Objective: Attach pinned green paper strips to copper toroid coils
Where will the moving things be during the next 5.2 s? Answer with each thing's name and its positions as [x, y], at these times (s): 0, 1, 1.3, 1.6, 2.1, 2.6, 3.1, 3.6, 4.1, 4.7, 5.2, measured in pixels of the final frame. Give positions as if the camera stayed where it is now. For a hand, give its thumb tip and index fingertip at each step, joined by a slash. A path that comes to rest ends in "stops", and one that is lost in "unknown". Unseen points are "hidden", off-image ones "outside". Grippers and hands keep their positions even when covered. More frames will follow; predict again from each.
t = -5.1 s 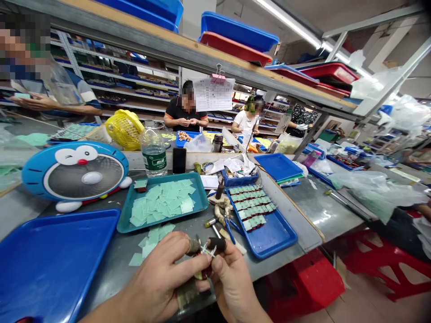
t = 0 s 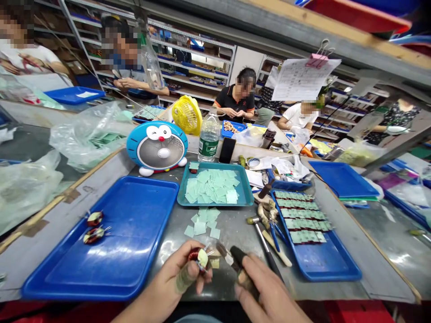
copper toroid coil with pale tape: [199, 258] [184, 276] [182, 279] [182, 277] [178, 268] [184, 269] [180, 270] [177, 280] [183, 287] [192, 285] [189, 274]
pliers with taped green handles: [236, 266] [223, 266] [222, 264] [220, 263] [226, 268] [221, 269] [218, 268] [220, 268] [222, 264] [227, 270] [227, 268]
left hand: [196, 263]/[209, 259] [178, 283]/[199, 285] [171, 281]/[201, 281] [174, 274]/[202, 279] [176, 283]/[191, 268] [188, 288]/[193, 257] [184, 285]/[191, 260] [168, 284]/[194, 278] [173, 286]/[198, 294] [183, 287]/[207, 283] [190, 287]/[202, 277]
right hand: [239, 297]/[233, 274] [238, 280]/[233, 282] [240, 276]/[229, 277] [240, 272]/[229, 274] [228, 284]/[224, 274] [224, 294]/[217, 281] [229, 285]/[217, 272] [237, 279]/[228, 280] [234, 275]/[228, 274] [244, 281]/[235, 281] [234, 285]/[226, 273]

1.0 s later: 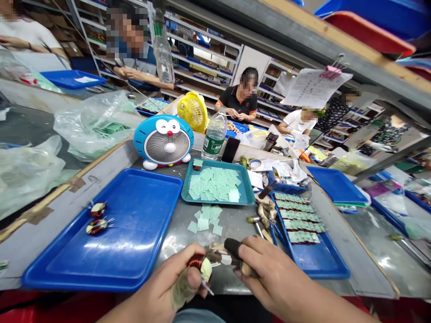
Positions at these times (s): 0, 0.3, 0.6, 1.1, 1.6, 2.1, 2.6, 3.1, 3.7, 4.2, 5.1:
copper toroid coil with pale tape: [201, 266] [198, 269] [197, 267] [194, 259] [197, 260] [193, 262] [191, 271] [199, 276] [207, 275] [203, 265] [246, 260]
pliers with taped green handles: [230, 259] [229, 258] [227, 257] [232, 262] [227, 263] [224, 262] [226, 262] [228, 258] [233, 264] [233, 262] [261, 253]
left hand: [198, 272]/[211, 276] [191, 270]/[213, 272] [191, 264]/[213, 271] [194, 272]/[204, 259] [202, 278]/[205, 249] [198, 275]/[202, 252] [185, 274]/[205, 269] [191, 275]/[210, 284] [200, 277]/[218, 274] [207, 277]/[214, 268] unknown
right hand: [246, 273]/[242, 274] [247, 269]/[238, 270] [246, 265]/[237, 267] [235, 277]/[232, 267] [231, 286]/[225, 273] [235, 277]/[225, 265] [243, 272]/[235, 273] [240, 268]/[236, 267] [249, 274]/[242, 273] [240, 278]/[233, 266] unknown

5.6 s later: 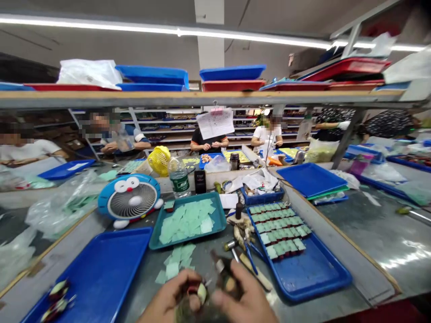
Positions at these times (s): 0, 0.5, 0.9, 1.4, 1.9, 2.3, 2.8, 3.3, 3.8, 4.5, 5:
copper toroid coil with pale tape: [197, 293] [142, 318] outside outside outside outside outside outside outside outside [125, 314]
pliers with taped green handles: [226, 277] [189, 294] [153, 295] [137, 315] [136, 314] [134, 316] [159, 303] [161, 310] [159, 313] [167, 316] [169, 304]
left hand: [194, 302]/[201, 294] outside/[159, 313] outside/[139, 322] outside outside outside outside/[115, 317] outside outside outside outside/[135, 299]
right hand: [222, 285]/[220, 265] [197, 312]/[195, 307] [142, 311]/[146, 310] outside outside outside [170, 313]/[162, 315] outside/[162, 321] [180, 308]/[166, 318] outside outside/[167, 317]

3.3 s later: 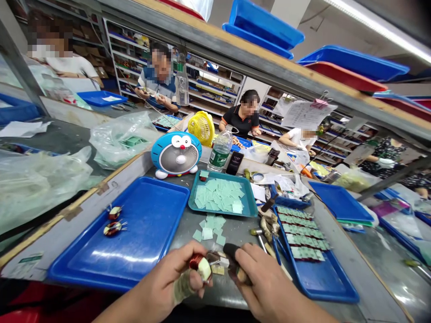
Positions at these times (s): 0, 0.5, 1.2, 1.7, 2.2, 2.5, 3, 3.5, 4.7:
copper toroid coil with pale tape: [201, 266] [201, 278] [203, 267] [208, 256] [205, 252] [201, 252] [196, 255] [198, 265] [203, 254]
pliers with taped green handles: [228, 263] [227, 265] [230, 269] [233, 261] [228, 250] [225, 250] [222, 255] [228, 256] [234, 264]
left hand: [200, 276]/[211, 269] [196, 282]/[213, 280] [205, 285]/[212, 269] [214, 269]/[214, 247] [214, 260]/[213, 242] [209, 261]/[210, 246] [197, 261]/[207, 255] [198, 267]/[211, 275] [209, 265]/[212, 246]
right hand: [243, 279]/[234, 273] [247, 268]/[238, 272] [238, 286]/[234, 280] [245, 283]/[236, 271] [252, 268]/[237, 258] [246, 260]/[236, 255] [243, 267]/[234, 266] [243, 266]/[237, 265] [244, 279]/[234, 263]

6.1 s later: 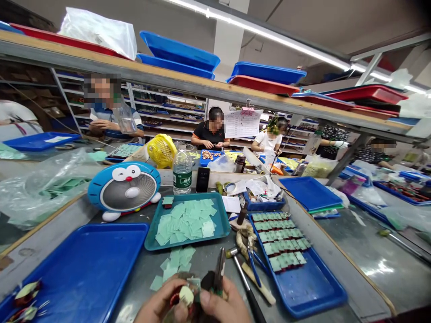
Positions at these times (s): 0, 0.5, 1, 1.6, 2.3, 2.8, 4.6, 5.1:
copper toroid coil with pale tape: hidden [192, 297] [188, 299] [182, 304] [181, 309] [190, 314] outside outside
pliers with taped green handles: [218, 281] [237, 282] [238, 284] [235, 289] [234, 299] [241, 304] hidden outside
small green paper square: [196, 285] [214, 287] [214, 290] [211, 296] [208, 302] [209, 308] outside outside
right hand: [200, 294]/[198, 280] [220, 300]/[215, 275] [216, 307]/[213, 281] [210, 314]/[210, 288] outside/[211, 297] [212, 322]/[213, 297] unknown

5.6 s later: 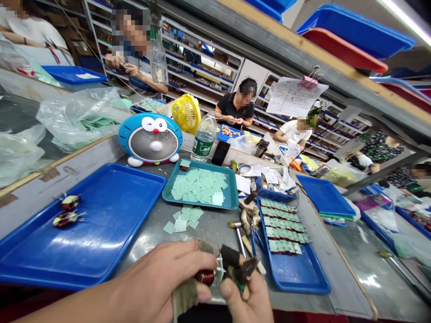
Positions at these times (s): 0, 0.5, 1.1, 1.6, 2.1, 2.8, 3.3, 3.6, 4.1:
copper toroid coil with pale tape: [206, 274] [203, 269] [199, 274] [195, 270] [192, 271] [191, 270] [192, 274] stops
pliers with taped green handles: [245, 271] [239, 265] [234, 264] [235, 267] [237, 262] [233, 261] [236, 264] [239, 269] [237, 265]
small green paper square: [221, 267] [219, 266] [215, 269] [212, 264] [217, 263] [212, 268] stops
left hand: [210, 291]/[217, 277] [203, 291]/[216, 264] [198, 290]/[216, 271] [194, 286]/[212, 264] [193, 287]/[209, 266] [192, 297]/[207, 283] [196, 293]/[209, 263] [195, 292]/[211, 263] [198, 290]/[209, 263]
right hand: [223, 288]/[221, 252] [215, 284]/[212, 254] [215, 286]/[210, 252] [209, 284]/[207, 257] [217, 273]/[216, 251] [213, 284]/[208, 254] [207, 287]/[208, 256] [211, 284]/[213, 252] [208, 282]/[211, 256]

